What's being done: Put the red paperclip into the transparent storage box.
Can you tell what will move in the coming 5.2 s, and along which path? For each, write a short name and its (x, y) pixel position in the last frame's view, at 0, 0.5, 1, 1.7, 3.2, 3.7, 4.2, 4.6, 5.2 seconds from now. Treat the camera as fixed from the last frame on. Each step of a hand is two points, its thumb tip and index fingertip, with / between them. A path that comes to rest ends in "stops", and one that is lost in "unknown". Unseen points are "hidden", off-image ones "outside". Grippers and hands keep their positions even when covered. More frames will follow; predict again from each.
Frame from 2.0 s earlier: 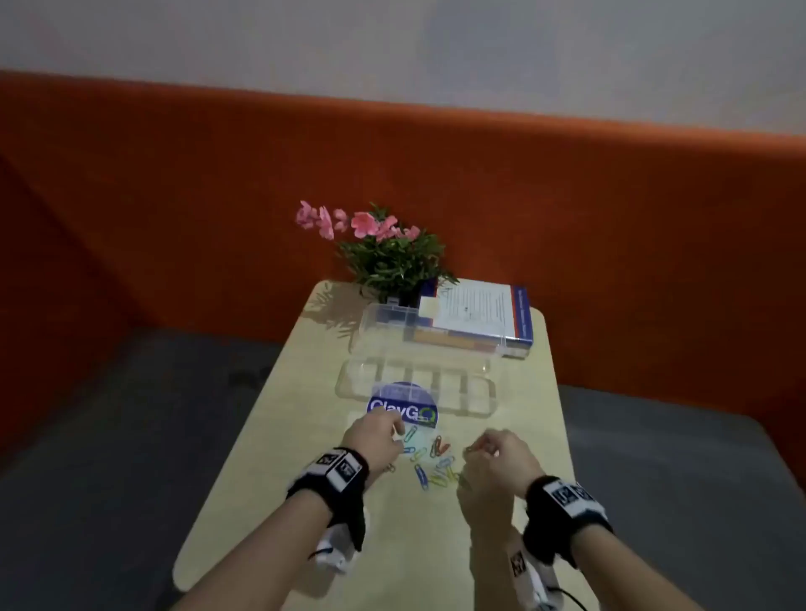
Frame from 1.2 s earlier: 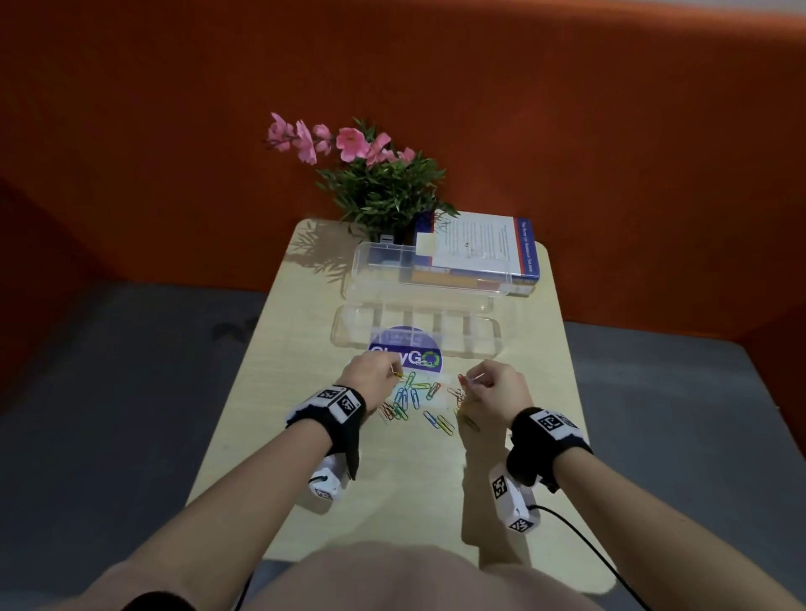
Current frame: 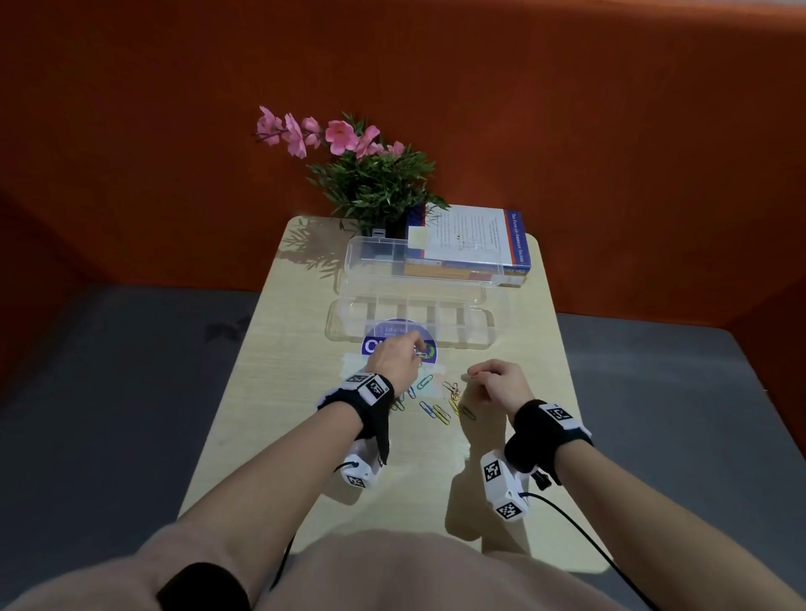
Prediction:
left hand: (413, 351)/(420, 347) (363, 349)/(361, 367) (388, 406)/(386, 393) (384, 398)/(372, 384) (380, 405)/(379, 395) (390, 402)/(386, 399) (351, 300)/(355, 307) (355, 283)/(366, 290) (308, 305)/(321, 311)
right hand: (481, 380)/(468, 376) (456, 370)/(462, 381) (471, 371)/(470, 373) (453, 395)/(453, 404) (466, 389)/(454, 381) (464, 386)/(449, 369) (457, 384)/(447, 369) (443, 344)/(427, 345) (371, 277)/(366, 281)

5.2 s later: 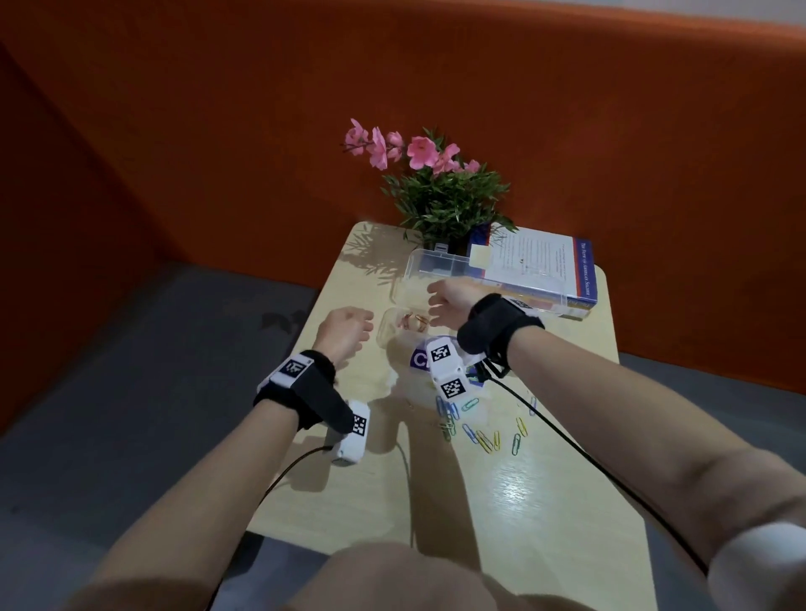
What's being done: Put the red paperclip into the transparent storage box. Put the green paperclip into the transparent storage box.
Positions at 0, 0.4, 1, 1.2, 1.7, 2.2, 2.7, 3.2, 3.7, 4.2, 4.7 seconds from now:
bunch of green paperclips: (447, 428) (447, 428) (447, 428) (447, 428) (447, 428) (452, 426) (457, 423) (480, 424) hidden hidden hidden
left hand: (367, 312)/(378, 318) (400, 390)/(410, 392) (455, 381)/(446, 369) (459, 384)/(449, 366) (449, 374)/(448, 374) (448, 377)/(448, 373) (446, 384)/(450, 382) (443, 368)/(454, 366) (471, 386)/(463, 405) (438, 416)/(437, 412) (398, 372)/(393, 380)
right hand: (432, 292)/(425, 295) (480, 384)/(481, 387) (476, 413)/(471, 405) (477, 411)/(482, 405) (475, 408)/(474, 416) (460, 415)/(459, 413) (472, 419)/(471, 425) (478, 413)/(479, 412) (477, 411)/(478, 416) (487, 397)/(490, 417) (474, 414)/(471, 422)

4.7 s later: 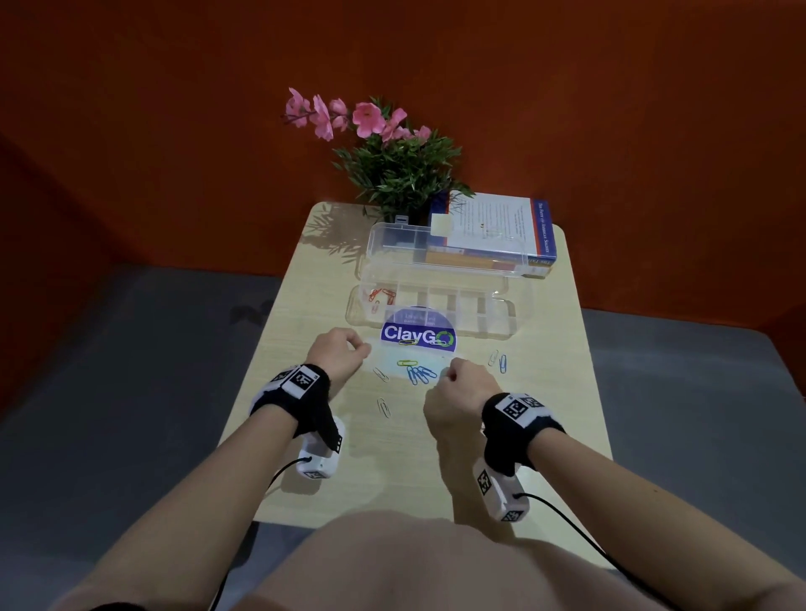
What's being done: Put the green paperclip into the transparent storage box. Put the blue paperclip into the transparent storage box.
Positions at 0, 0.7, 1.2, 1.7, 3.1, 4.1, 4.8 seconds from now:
bunch of green paperclips: hidden hidden hidden (483, 343) (413, 296) stops
left hand: (368, 346)/(365, 354) (402, 346)/(403, 360) (416, 306)/(427, 302) (389, 278)/(401, 279) (382, 373)/(383, 368) (382, 376)/(390, 382) (392, 405)/(379, 404)
right hand: (446, 377)/(445, 386) (525, 373)/(525, 392) (487, 397)/(488, 406) (463, 336)/(462, 336) (442, 346)/(435, 342) (468, 404)/(468, 394) (501, 367)/(513, 373)

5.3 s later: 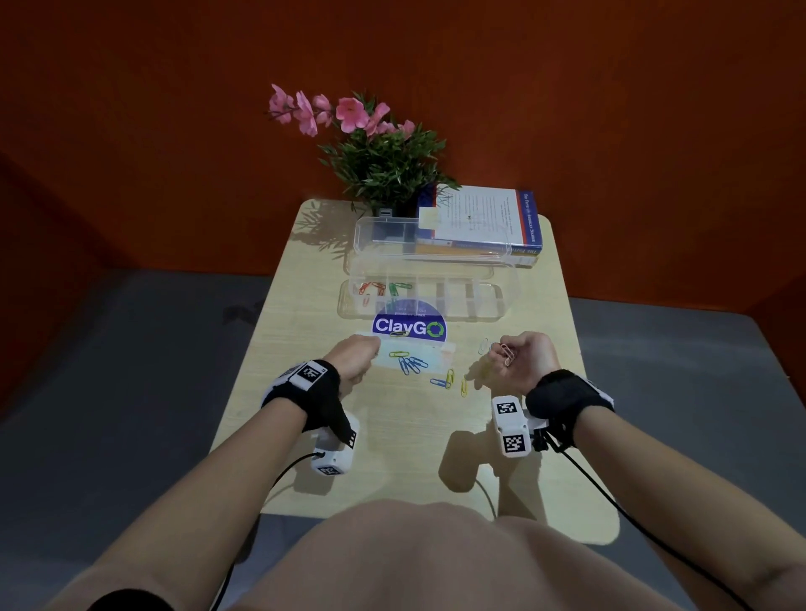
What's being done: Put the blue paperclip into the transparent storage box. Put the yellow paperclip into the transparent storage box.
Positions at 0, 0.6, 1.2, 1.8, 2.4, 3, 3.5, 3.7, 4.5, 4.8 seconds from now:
transparent storage box with hinged lid: (424, 277) (424, 277) (424, 277) (424, 277) (428, 289) (426, 268) (433, 261) stops
bunch of white paperclips: (506, 354) hidden hidden (457, 277) hidden hidden hidden hidden hidden hidden
bunch of yellow paperclips: (398, 354) (398, 354) (398, 354) (398, 354) hidden hidden (405, 347) (412, 345) (444, 340) hidden
left hand: (373, 350)/(371, 355) (409, 302)/(418, 311) (433, 247)/(421, 268) (379, 298)/(391, 307) (389, 353)/(396, 348) (394, 346)/(396, 344) (395, 340)/(399, 344) (391, 340)/(401, 341) (434, 338)/(455, 342) (488, 364)/(476, 366)
right hand: (507, 348)/(507, 344) (489, 318)/(486, 331) (481, 345)/(487, 345) (452, 268)/(448, 265) (446, 315)/(433, 311) (460, 314)/(443, 309) (447, 373)/(451, 374) (465, 364)/(465, 362) (487, 387)/(491, 395) (499, 397)/(508, 389)

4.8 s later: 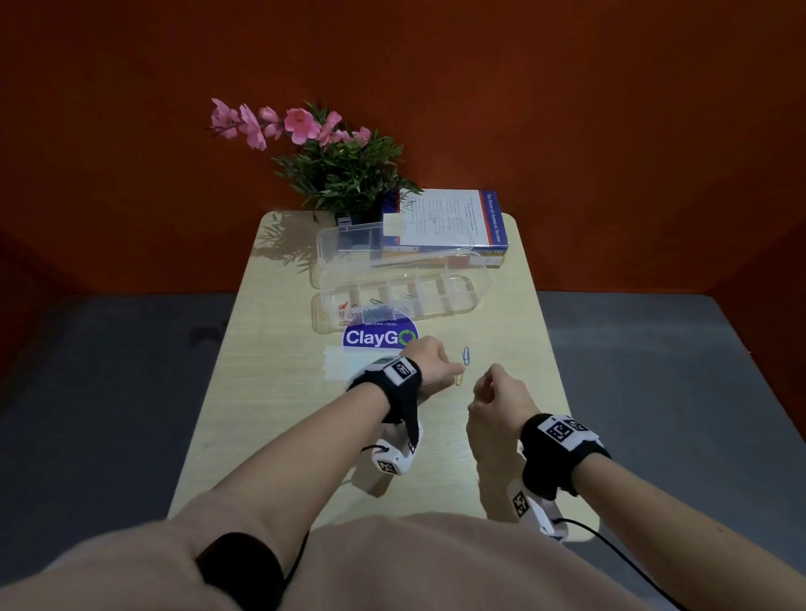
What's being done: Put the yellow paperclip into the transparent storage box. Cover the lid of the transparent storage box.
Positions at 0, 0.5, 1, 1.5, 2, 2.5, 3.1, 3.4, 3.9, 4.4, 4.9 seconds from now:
bunch of blue paperclips: (384, 375) (384, 375) (384, 375) (384, 375) (384, 375) (384, 375) (391, 376) (394, 373) (388, 365) (444, 273) hidden
small bunch of blue paperclips: (414, 392) (414, 392) (414, 392) (414, 392) (414, 392) (414, 392) (414, 392) (411, 391) (430, 388) (450, 385) (511, 289)
left hand: (461, 369)/(448, 373) (439, 375)/(435, 372) (433, 275)/(430, 288) (428, 255)/(431, 262) (379, 282)/(388, 288) (367, 379)/(392, 362) (389, 371)/(389, 370) (389, 367)/(389, 362) (382, 360)/(381, 358) (441, 280)/(441, 279) (459, 271)/(462, 277)
right hand: (474, 401)/(482, 393) (486, 397)/(489, 392) (484, 391)/(483, 395) (477, 363)/(481, 369) (448, 263)/(442, 264) (474, 350)/(465, 344) (436, 368)/(438, 372) (416, 396)/(412, 387) (412, 393)/(399, 395) (454, 386)/(458, 379) (512, 301)/(513, 293)

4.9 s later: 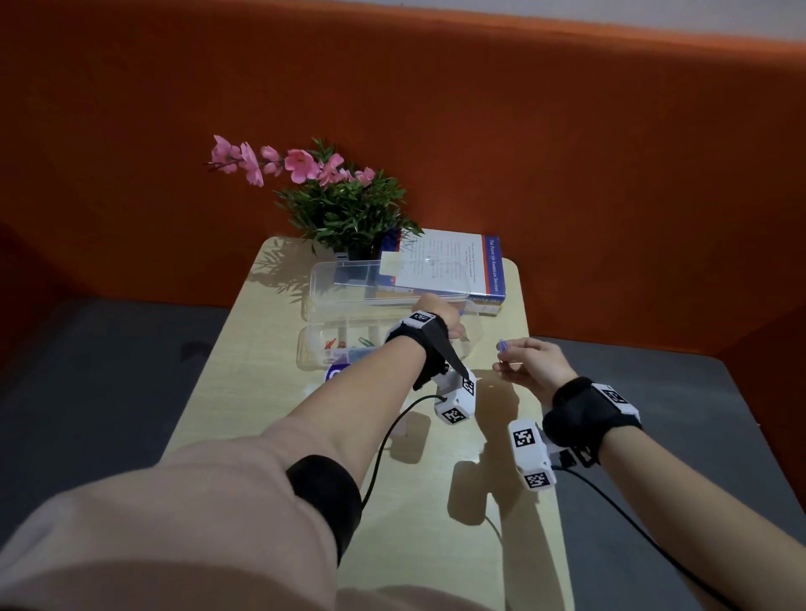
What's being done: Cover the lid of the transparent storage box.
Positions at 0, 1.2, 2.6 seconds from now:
transparent storage box with hinged lid: (384, 317) (389, 320) (382, 348)
left hand: (451, 321)/(452, 329) (328, 283)/(321, 291) (337, 366)/(338, 305)
right hand: (501, 360)/(503, 353) (469, 276)/(473, 289) (442, 369)/(458, 327)

